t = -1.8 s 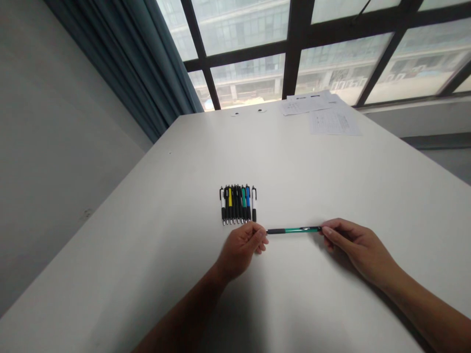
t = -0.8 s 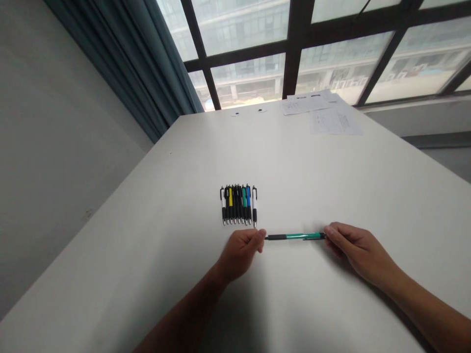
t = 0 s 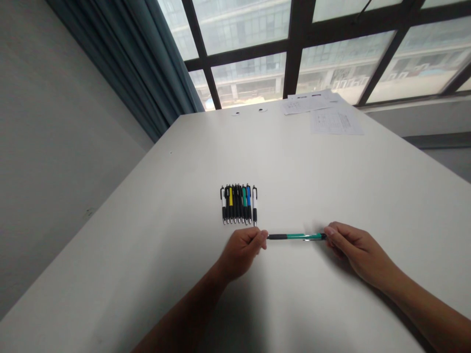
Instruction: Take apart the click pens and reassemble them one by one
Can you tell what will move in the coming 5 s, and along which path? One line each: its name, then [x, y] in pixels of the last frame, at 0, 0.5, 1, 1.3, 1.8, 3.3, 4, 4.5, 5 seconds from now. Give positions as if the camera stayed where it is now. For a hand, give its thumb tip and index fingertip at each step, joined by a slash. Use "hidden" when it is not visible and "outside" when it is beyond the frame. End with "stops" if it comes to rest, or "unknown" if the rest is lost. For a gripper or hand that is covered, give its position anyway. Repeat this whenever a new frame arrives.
green click pen barrel with black grip: [296, 236] [296, 233] [296, 232] [295, 232] [294, 232] [309, 263] [269, 267] [272, 289] [269, 275]
silver cone pen tip: hidden [266, 234] [266, 232] [265, 231] [264, 231] hidden [304, 266] [308, 271] [306, 272]
left hand: [265, 230]/[262, 250] [268, 233]/[264, 243] [270, 235]/[266, 239] [270, 236]/[267, 235] [269, 236]/[266, 233] [322, 309]/[315, 285] [305, 271]/[290, 284] [312, 278]/[290, 291] [304, 268]/[284, 282]
right hand: [324, 228]/[333, 251] [324, 229]/[327, 245] [324, 230]/[324, 240] [323, 231]/[322, 237] [322, 232]/[320, 234] [324, 243]/[319, 253] [308, 264]/[318, 293] [309, 262]/[322, 295] [302, 272]/[307, 285]

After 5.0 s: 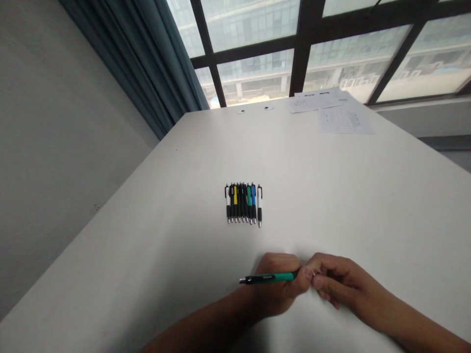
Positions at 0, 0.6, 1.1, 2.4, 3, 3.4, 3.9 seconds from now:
green click pen barrel with black grip: [274, 277] [276, 274] [277, 272] [275, 264] [270, 258] [266, 254] [265, 253]
silver cone pen tip: [314, 276] [312, 267] [320, 268] [317, 264] [320, 261] [327, 236] [324, 234]
thin ink refill: hidden hidden hidden hidden [311, 258] [307, 249] [305, 250]
left hand: [312, 272]/[290, 285] [314, 270]/[298, 285] [313, 270]/[303, 287] [312, 266]/[315, 287] [301, 251]/[312, 277] [298, 247]/[311, 261] [296, 247]/[308, 262]
right hand: [311, 276]/[315, 289] [311, 268]/[312, 278] [316, 273]/[316, 269] [319, 266]/[307, 265] [323, 264]/[314, 260] [331, 244]/[322, 240] [329, 244]/[318, 231]

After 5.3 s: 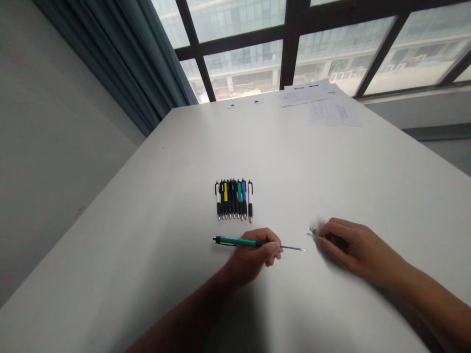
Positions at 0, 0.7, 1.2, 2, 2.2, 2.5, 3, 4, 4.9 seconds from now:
green click pen barrel with black grip: [247, 243] [247, 243] [253, 247] [243, 236] [243, 238] [266, 250] [288, 251] [297, 239] [273, 222]
thin ink refill: [290, 248] [290, 247] [295, 248] [303, 232] [302, 230] [302, 230] [302, 230] [302, 230] [306, 231]
left hand: [277, 246]/[277, 253] [279, 244]/[279, 252] [287, 248]/[286, 257] [258, 232]/[265, 245] [254, 235]/[263, 249] [297, 265]/[302, 269] [300, 269]/[298, 249] [272, 238]/[276, 227] [266, 228]/[277, 231]
right hand: [321, 241]/[322, 246] [319, 236]/[317, 237] [316, 258]/[308, 253] [326, 241]/[325, 245] [325, 238]/[327, 242] [316, 264]/[310, 250] [325, 254]/[311, 245] [326, 241]/[324, 245] [324, 246]/[328, 248]

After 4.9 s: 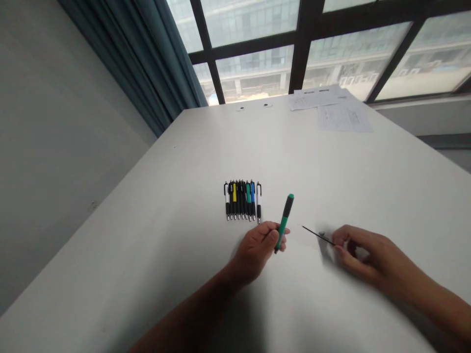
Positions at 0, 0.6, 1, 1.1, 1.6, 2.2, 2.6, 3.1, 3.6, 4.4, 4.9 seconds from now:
green click pen barrel with black grip: [283, 225] [307, 252] [311, 258] [312, 259] [312, 260] [311, 258] [312, 259] [310, 260] [307, 250] [308, 253] [310, 257]
thin ink refill: [318, 235] [364, 215] [369, 231] [364, 233] [361, 233] [353, 236] [348, 242] [340, 235] [334, 228] [333, 228] [342, 237]
small metal spring: [323, 236] [323, 236] [323, 236] [323, 236] [323, 236] [323, 236] [323, 236] [323, 236] [332, 234] [348, 231] [348, 235]
left hand: [277, 231]/[287, 234] [300, 261]/[304, 266] [301, 266]/[304, 274] [302, 267]/[304, 277] [302, 268]/[306, 278] [301, 268]/[303, 276] [301, 270]/[304, 276] [302, 272]/[303, 271] [300, 263]/[304, 267] [301, 267]/[303, 270] [302, 270]/[305, 271]
right hand: [334, 252]/[339, 255] [380, 221]/[373, 221] [376, 210]/[374, 227] [373, 211]/[370, 226] [372, 212]/[371, 224] [369, 217]/[368, 227] [346, 253]/[331, 236] [340, 246]/[345, 254] [329, 242]/[330, 241] [351, 233]/[348, 231] [356, 232]/[354, 230]

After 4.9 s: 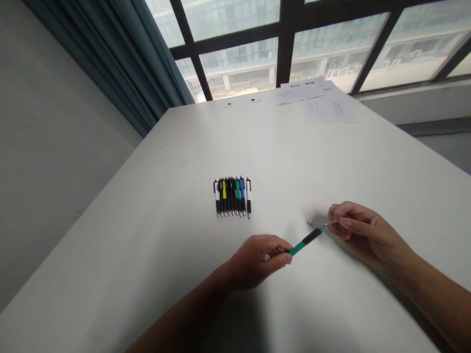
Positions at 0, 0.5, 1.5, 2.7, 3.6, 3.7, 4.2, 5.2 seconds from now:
silver cone pen tip: [310, 223] [310, 223] [310, 223] [330, 222] [329, 227] [329, 227] [324, 234] [325, 238]
small metal spring: [332, 223] [334, 227] [329, 232] hidden hidden hidden hidden hidden
right hand: [339, 219]/[337, 218] [342, 221]/[341, 224] [333, 228]/[332, 229] [333, 222]/[331, 213] [330, 230]/[327, 220] [329, 230]/[327, 221] [320, 232]/[325, 238] [316, 233]/[345, 256]

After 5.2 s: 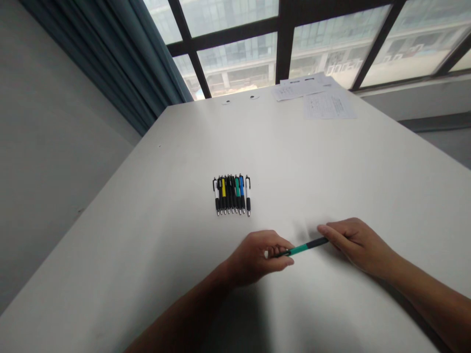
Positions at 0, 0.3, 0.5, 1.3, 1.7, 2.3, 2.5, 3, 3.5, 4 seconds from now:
green click pen barrel with black grip: [299, 249] [296, 243] [293, 237] [290, 251] [290, 251] [291, 248] [291, 250] [283, 235] [288, 217] [340, 182]
silver cone pen tip: [325, 235] [325, 236] [325, 236] [318, 285] [306, 289] [306, 288] [308, 288] [301, 262] hidden hidden
left hand: [293, 263]/[295, 254] [288, 252]/[292, 248] [284, 245]/[286, 240] [281, 242]/[274, 216] [284, 240]/[276, 210] [286, 238]/[280, 210] [285, 238]/[279, 212] [278, 226]/[265, 205] [270, 223]/[252, 199] [250, 217]/[250, 206]
right hand: [316, 230]/[344, 252] [318, 229]/[337, 247] [314, 230]/[342, 250] [310, 262]/[304, 276] [301, 269]/[295, 270] [301, 268]/[294, 267] [301, 268]/[295, 269] [300, 266]/[315, 273] [310, 239]/[315, 246] [352, 203]/[354, 213]

